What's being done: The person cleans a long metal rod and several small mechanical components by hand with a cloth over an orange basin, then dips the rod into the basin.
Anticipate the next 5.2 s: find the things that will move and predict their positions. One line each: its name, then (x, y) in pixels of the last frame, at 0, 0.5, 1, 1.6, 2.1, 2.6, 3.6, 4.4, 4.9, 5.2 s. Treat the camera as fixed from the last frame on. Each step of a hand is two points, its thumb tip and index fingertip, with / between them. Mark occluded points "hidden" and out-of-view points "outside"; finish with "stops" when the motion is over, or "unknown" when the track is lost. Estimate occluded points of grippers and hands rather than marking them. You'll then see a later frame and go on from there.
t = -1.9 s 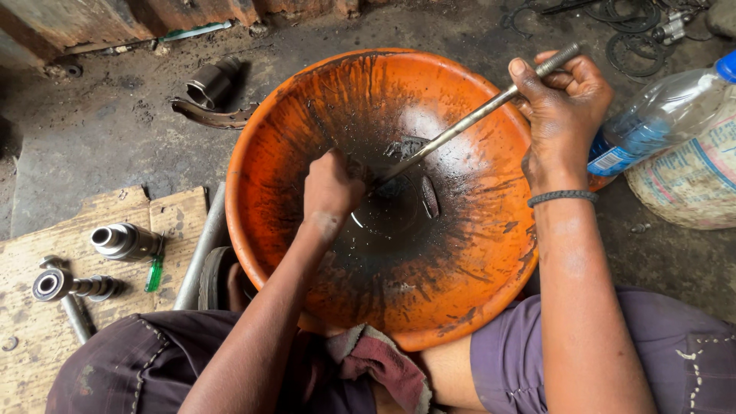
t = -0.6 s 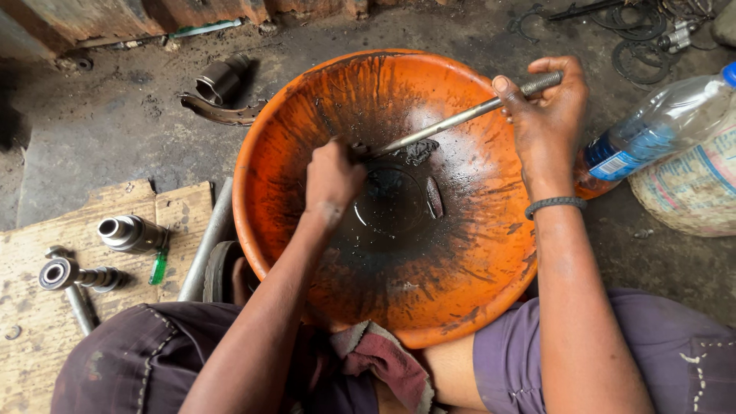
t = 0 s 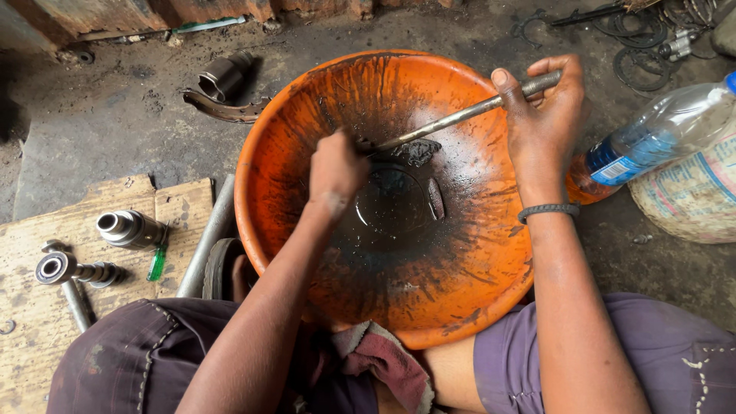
long metal rod: (458, 116) (451, 118) (454, 125) (475, 122) (469, 122) (463, 123) (451, 133) (478, 136) (468, 149) (473, 144)
flat dark rectangular scrubbing pad: (359, 146) hidden hidden (405, 131) (404, 140) (368, 148) hidden (416, 118) (388, 152) (378, 167)
left hand: (363, 153)/(355, 146) (350, 150)/(340, 148) (333, 178)/(331, 177) (402, 138)/(386, 144) (406, 136)/(394, 145) (372, 141)/(364, 144) (344, 175)/(340, 175) (409, 135)/(395, 135) (385, 153)/(373, 158) (374, 175)/(369, 178)
right hand: (494, 73)/(533, 75) (503, 83)/(534, 61) (505, 98)/(533, 64) (506, 106)/(531, 69) (505, 98)/(528, 74) (499, 95)/(525, 80) (503, 85)/(537, 71) (592, 63)/(554, 106) (606, 60)/(554, 96) (627, 61)/(564, 113)

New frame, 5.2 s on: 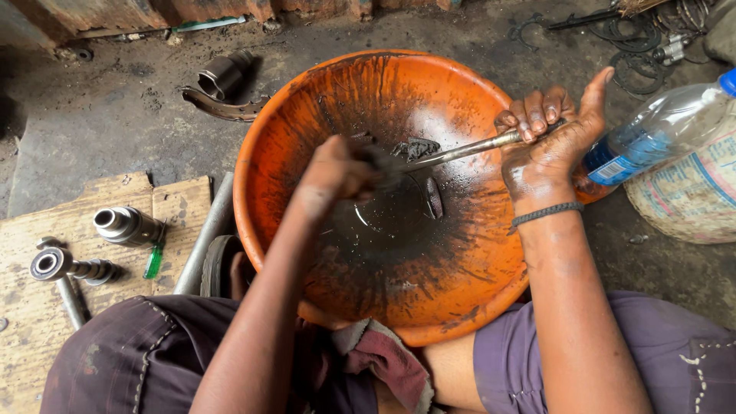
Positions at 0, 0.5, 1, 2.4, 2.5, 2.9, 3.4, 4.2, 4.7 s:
long metal rod: (474, 147) (476, 158) (488, 155) (474, 167) (476, 166) (479, 165) (473, 161) (464, 157) (459, 163)
flat dark rectangular scrubbing pad: (382, 168) (333, 201) hidden (320, 190) stops
small curled brown piece of emery cloth: (349, 151) (349, 151) (374, 139) (383, 189) (402, 190) (406, 190) (414, 185) (403, 174) (386, 182)
left hand: (377, 177)/(372, 179) (312, 173)/(310, 168) (348, 167)/(359, 138) (365, 197)/(370, 181) (370, 194)/(376, 179) (371, 193)/(376, 182) (375, 186)/(385, 178) (381, 170)/(387, 165) (370, 175)/(373, 173)
right hand: (624, 70)/(562, 118) (647, 54)/(590, 122) (642, 65)/(605, 115) (607, 89)/(587, 125) (601, 86)/(584, 123) (595, 89)/(580, 123) (595, 83)/(580, 118) (598, 95)/(569, 117) (601, 103)/(569, 124)

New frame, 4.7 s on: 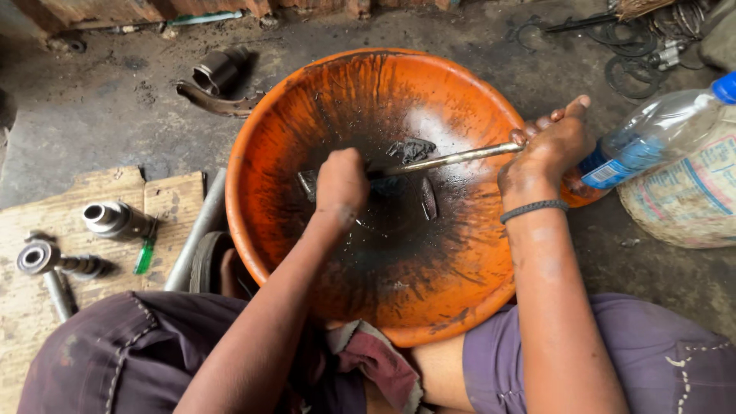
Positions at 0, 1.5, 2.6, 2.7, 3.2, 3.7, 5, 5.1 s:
long metal rod: (453, 159) (455, 156) (445, 172) (445, 172) (443, 170) (441, 150) (449, 150) (450, 149)
small curled brown piece of emery cloth: (374, 175) (396, 168) (322, 253) (318, 248) (353, 243) (367, 226) (367, 168) (391, 160)
left hand: (364, 170)/(367, 168) (379, 171)/(381, 171) (345, 248)/(335, 232) (326, 256)/(314, 240) (349, 251)/(345, 246) (349, 232)/(350, 228) (364, 170)/(365, 164) (385, 166)/(388, 160)
right hand: (593, 101)/(561, 121) (607, 92)/(572, 113) (588, 109)/(562, 128) (586, 112)/(561, 130) (574, 106)/(555, 124) (529, 102)/(535, 98) (558, 91)/(554, 92) (557, 90)/(553, 89)

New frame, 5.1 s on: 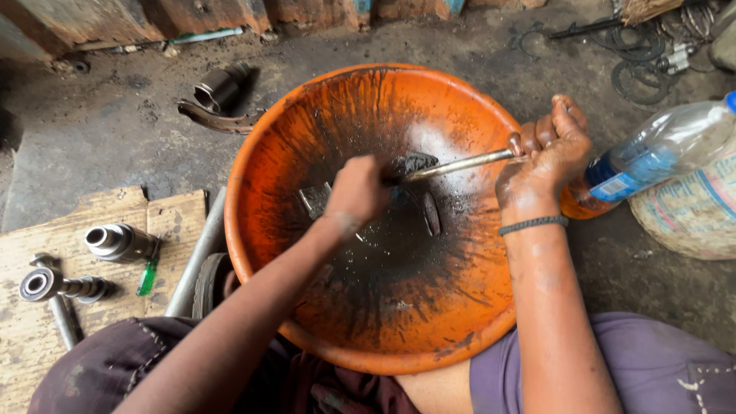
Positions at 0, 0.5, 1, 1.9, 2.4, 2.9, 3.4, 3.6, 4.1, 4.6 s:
small curled brown piece of emery cloth: (390, 178) (412, 169) (394, 172) (388, 178) (376, 180) (401, 172) (412, 170) (362, 187) (369, 189) (393, 185)
left hand: (383, 185)/(386, 178) (399, 181)/(405, 173) (388, 180)/(389, 171) (382, 180)/(386, 174) (372, 183)/(375, 176) (392, 186)/(388, 178) (391, 188)/(390, 181) (360, 192)/(359, 184) (370, 195)/(372, 190) (398, 192)/(401, 187)
right hand: (563, 107)/(558, 105) (556, 110)/(552, 112) (568, 107)/(556, 116) (577, 113)/(565, 123) (569, 114)/(562, 125) (566, 118)/(556, 130) (575, 116)/(560, 131) (593, 97)/(570, 133) (584, 91)/(564, 132) (572, 93)/(560, 129)

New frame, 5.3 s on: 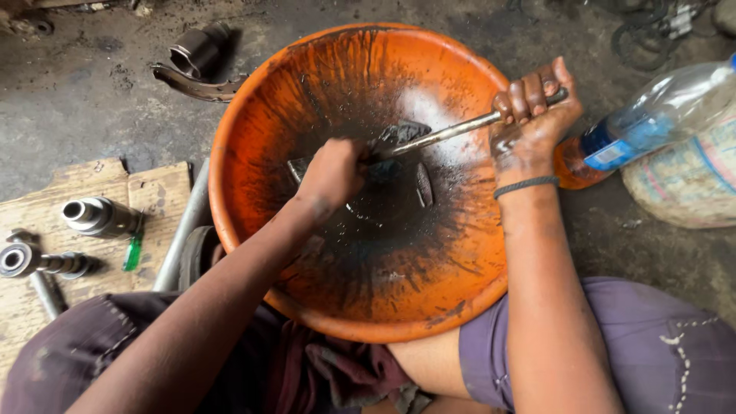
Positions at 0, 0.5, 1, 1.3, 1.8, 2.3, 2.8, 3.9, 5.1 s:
small curled brown piece of emery cloth: (370, 156) (353, 160) (378, 158) (374, 147) (357, 162) (375, 153) (360, 160) (383, 152) (391, 149)
left hand: (366, 170)/(373, 160) (361, 175)/(376, 155) (369, 172)/(372, 158) (368, 160)/(378, 146) (355, 175)/(358, 165) (370, 167)/(374, 153) (364, 173)/(369, 161) (370, 168)/(375, 157) (379, 164)/(382, 152)
right hand: (564, 60)/(551, 95) (563, 51)/(551, 88) (569, 51)/(552, 98) (559, 52)/(550, 97) (552, 51)/(546, 94) (554, 54)/(545, 92) (563, 54)/(551, 99) (559, 38)/(541, 97) (557, 33)/(545, 94)

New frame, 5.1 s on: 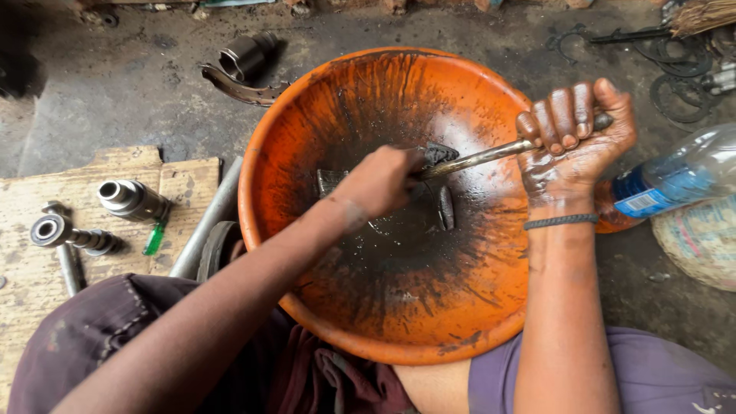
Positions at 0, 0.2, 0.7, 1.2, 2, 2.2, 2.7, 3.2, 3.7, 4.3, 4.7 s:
long metal rod: (485, 155) (482, 157) (475, 159) (464, 160) (501, 156) (503, 162) (505, 166) (501, 164) (490, 157) (487, 154) (478, 152)
small curled brown piece of emery cloth: (419, 173) (386, 189) (382, 188) hidden hidden hidden (440, 186) (423, 184) (442, 158) (434, 159) (420, 162)
left hand: (404, 186)/(409, 175) (372, 197)/(374, 191) (368, 192)/(370, 188) (347, 157)/(341, 150) (371, 170)/(372, 165) (383, 176)/(377, 172) (428, 201)/(436, 190) (407, 208)/(420, 195) (425, 180)/(437, 165) (407, 171)/(420, 163) (404, 177)/(408, 169)
right hand: (607, 82)/(587, 140) (608, 81)/(583, 137) (632, 72)/(573, 130) (616, 104)/(577, 109) (673, 79)/(603, 77) (677, 88)/(617, 104) (663, 108)/(611, 125) (664, 100)/(615, 122) (624, 101)/(587, 128) (616, 91)/(591, 126) (599, 81)/(581, 123)

